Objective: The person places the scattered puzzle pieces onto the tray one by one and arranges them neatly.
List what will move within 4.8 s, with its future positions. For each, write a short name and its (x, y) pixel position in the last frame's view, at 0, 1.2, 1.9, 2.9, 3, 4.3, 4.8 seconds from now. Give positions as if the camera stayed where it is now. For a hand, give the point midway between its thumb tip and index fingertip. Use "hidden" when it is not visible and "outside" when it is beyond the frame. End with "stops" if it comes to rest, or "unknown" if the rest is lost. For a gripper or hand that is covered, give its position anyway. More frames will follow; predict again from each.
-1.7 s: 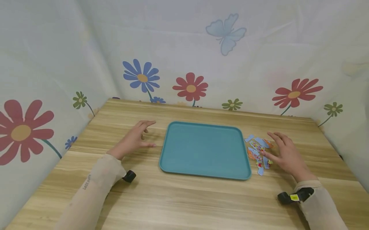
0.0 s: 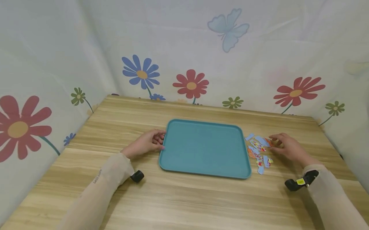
orange triangular puzzle piece: (269, 141) (269, 142) (272, 138) (244, 129) (241, 129) (190, 135) (186, 137)
right hand: (264, 143) (263, 143) (266, 141) (239, 131) (236, 131) (188, 137) (183, 138)

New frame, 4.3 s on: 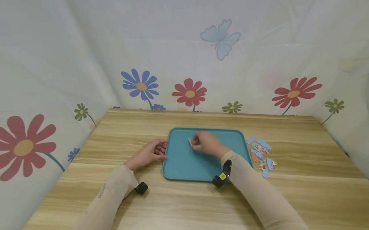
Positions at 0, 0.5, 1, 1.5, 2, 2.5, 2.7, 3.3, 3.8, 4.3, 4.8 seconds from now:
right hand: (189, 144) (185, 145) (184, 144) (191, 136) (209, 131) (228, 135) (235, 139) (253, 149) (260, 157) (262, 163) (261, 164)

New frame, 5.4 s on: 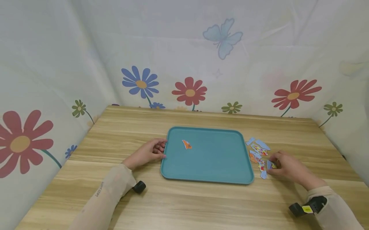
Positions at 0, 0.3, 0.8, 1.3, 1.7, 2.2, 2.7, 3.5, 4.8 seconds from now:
blue and yellow puzzle piece: (270, 165) (271, 163) (272, 154) (264, 144) (250, 140) (233, 139) (218, 142) (204, 143) (196, 146)
right hand: (262, 166) (262, 165) (263, 156) (255, 146) (242, 142) (227, 141) (212, 143) (198, 143) (189, 146)

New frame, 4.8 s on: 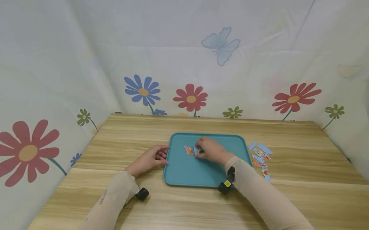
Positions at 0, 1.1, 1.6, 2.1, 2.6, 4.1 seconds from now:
right hand: (192, 152) (197, 144) (203, 140) (214, 140) (226, 143) (255, 167)

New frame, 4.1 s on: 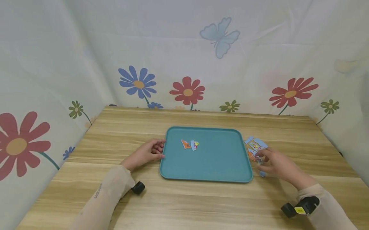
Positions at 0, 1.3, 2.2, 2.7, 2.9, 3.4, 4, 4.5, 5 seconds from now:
long blue and red puzzle piece: (261, 167) (262, 166) (261, 165) (262, 166) (261, 166) (262, 164) (258, 151) (242, 143) (225, 140)
right hand: (251, 161) (253, 165) (254, 166) (255, 166) (254, 166) (255, 164) (250, 151) (236, 143) (221, 141)

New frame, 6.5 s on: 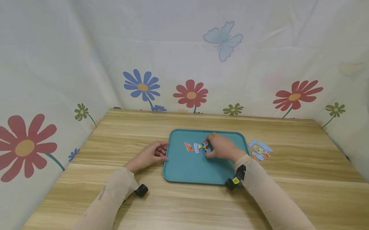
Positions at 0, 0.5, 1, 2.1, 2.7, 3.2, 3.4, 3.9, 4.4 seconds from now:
right hand: (202, 146) (202, 147) (201, 147) (215, 139) (231, 142) (243, 149) (246, 152) (249, 158) (249, 159)

